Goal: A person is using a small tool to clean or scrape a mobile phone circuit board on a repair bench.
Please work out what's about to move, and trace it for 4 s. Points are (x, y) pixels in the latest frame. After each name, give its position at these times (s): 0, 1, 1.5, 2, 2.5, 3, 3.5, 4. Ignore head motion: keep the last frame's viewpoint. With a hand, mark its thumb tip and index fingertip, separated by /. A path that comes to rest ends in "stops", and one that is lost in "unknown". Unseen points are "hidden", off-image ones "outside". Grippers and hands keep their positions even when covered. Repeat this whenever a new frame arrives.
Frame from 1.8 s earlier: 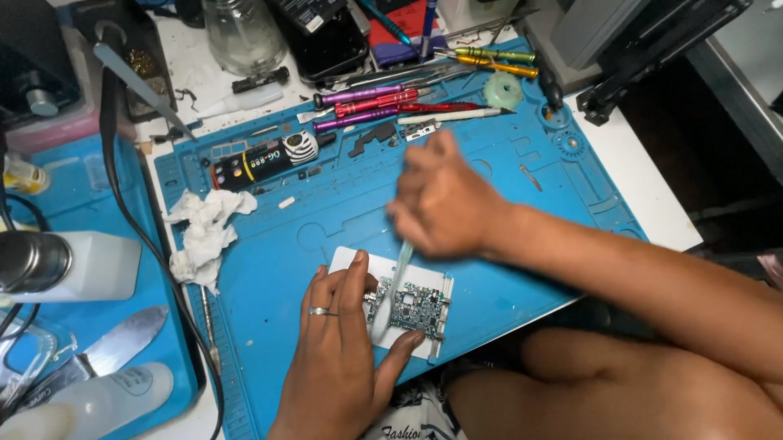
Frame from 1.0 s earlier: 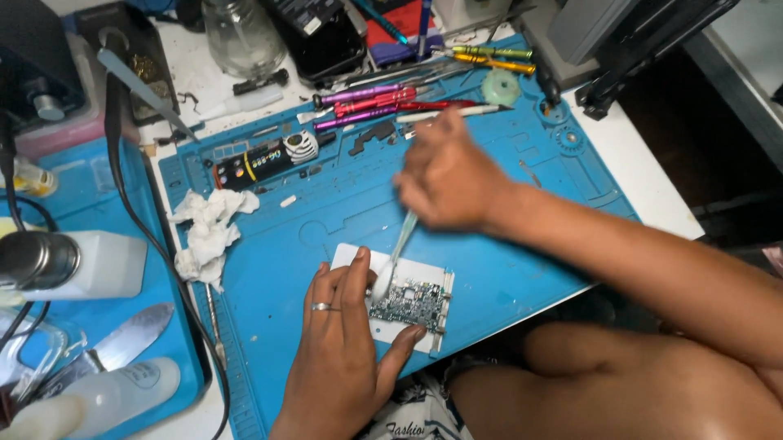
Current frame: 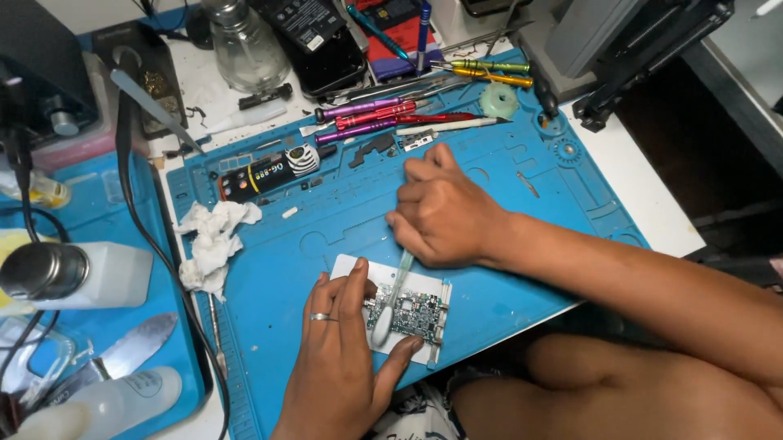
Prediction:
pale green and white toothbrush: (403, 273) (432, 238) (411, 275) (428, 255) (435, 245) (430, 266) (437, 253) (444, 243)
left hand: (420, 339)/(366, 261) (420, 337)/(371, 259) (417, 338)/(366, 261) (419, 337)/(366, 261) (419, 338)/(385, 270) stops
right hand: (388, 221)/(419, 229) (433, 182)/(462, 201) (402, 216)/(434, 222) (425, 197)/(454, 211) (434, 187)/(457, 202) (423, 211)/(452, 220) (434, 195)/(463, 212) (441, 185)/(469, 206)

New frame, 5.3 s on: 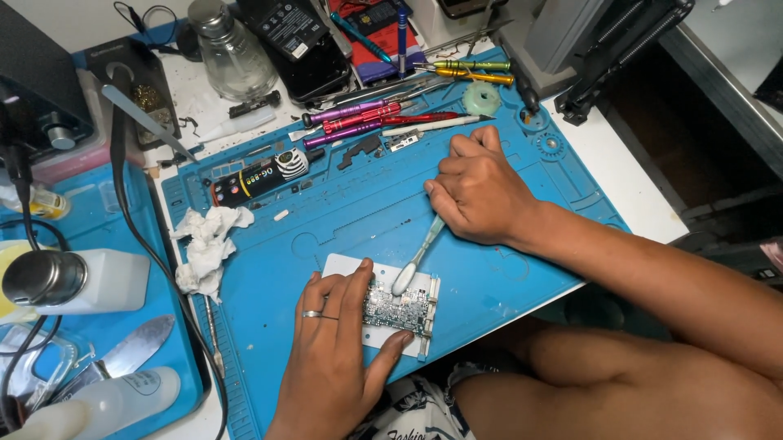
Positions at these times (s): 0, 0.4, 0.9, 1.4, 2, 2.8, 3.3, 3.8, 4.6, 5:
pale green and white toothbrush: (428, 241) (429, 240) (430, 238) (431, 237) (438, 254) (443, 251) (435, 285) (436, 255) (426, 248) (419, 248)
right hand: (427, 186)/(461, 202) (427, 185)/(463, 201) (428, 186)/(461, 202) (428, 184)/(462, 201) (433, 196)/(464, 208) (444, 191)/(474, 212) (419, 227)/(448, 230) (426, 202)/(450, 211) (421, 197)/(445, 208) (417, 198)/(439, 209)

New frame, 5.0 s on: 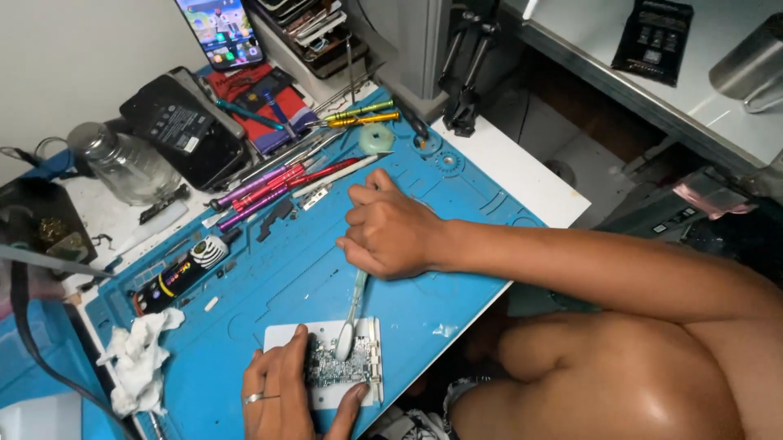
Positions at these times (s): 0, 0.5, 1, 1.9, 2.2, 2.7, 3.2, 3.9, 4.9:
pale green and white toothbrush: (357, 293) (359, 292) (370, 291) (379, 307) (379, 316) (365, 282) (359, 314) (346, 308) (342, 299)
right hand: (339, 248)/(368, 249) (341, 247)/(370, 247) (341, 241)/(378, 242) (346, 262)/(375, 260) (342, 272)/(373, 265) (334, 239)/(366, 238) (325, 269)/(361, 267) (311, 265)/(344, 259) (312, 256)/(341, 253)

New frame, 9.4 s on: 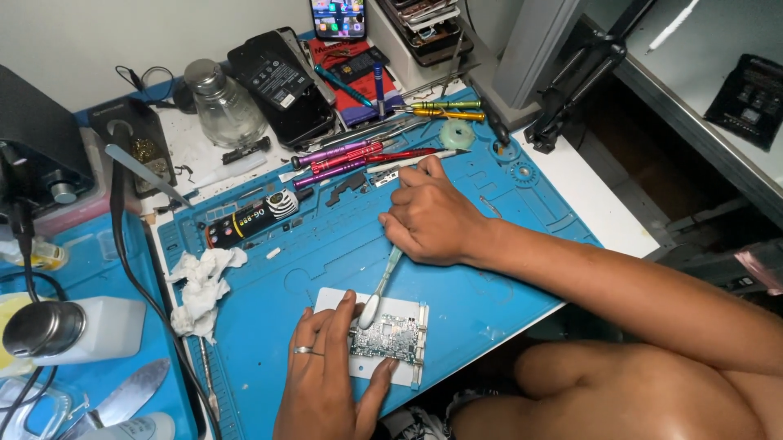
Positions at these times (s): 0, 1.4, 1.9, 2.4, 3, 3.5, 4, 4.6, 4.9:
pale green and white toothbrush: (389, 269) (391, 269) (385, 303) (404, 264) (410, 287) (409, 272) (419, 277) (421, 294) (424, 298)
right hand: (380, 221)/(409, 233) (387, 215)/(420, 231) (375, 251)/(403, 263) (398, 212)/(432, 227) (403, 236)/(432, 252) (407, 218)/(437, 239) (411, 222)/(449, 237) (412, 241)/(440, 248) (412, 247)/(442, 251)

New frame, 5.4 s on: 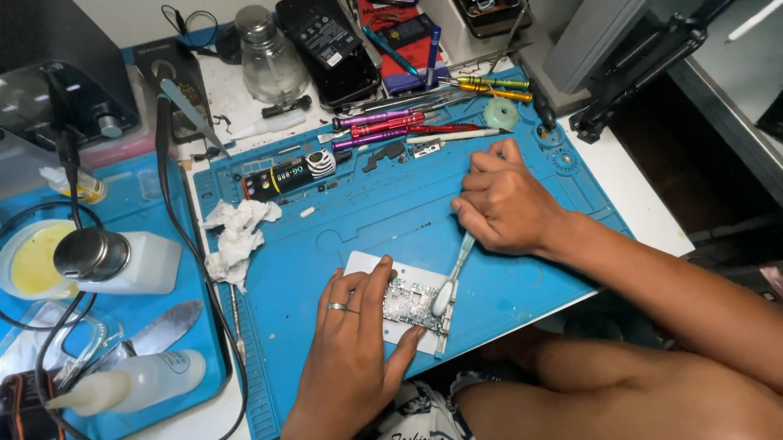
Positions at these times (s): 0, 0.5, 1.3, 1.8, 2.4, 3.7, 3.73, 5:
pale green and white toothbrush: (461, 257) (447, 275) (453, 254) (436, 264) (416, 261) (417, 237) (416, 243) (441, 266)
right hand: (453, 206)/(480, 218) (433, 225)/(459, 232) (445, 204)/(471, 216) (422, 212)/(448, 223) (407, 208)/(435, 221) (412, 187)/(436, 197) (411, 193)/(435, 206) (439, 215)/(465, 228)

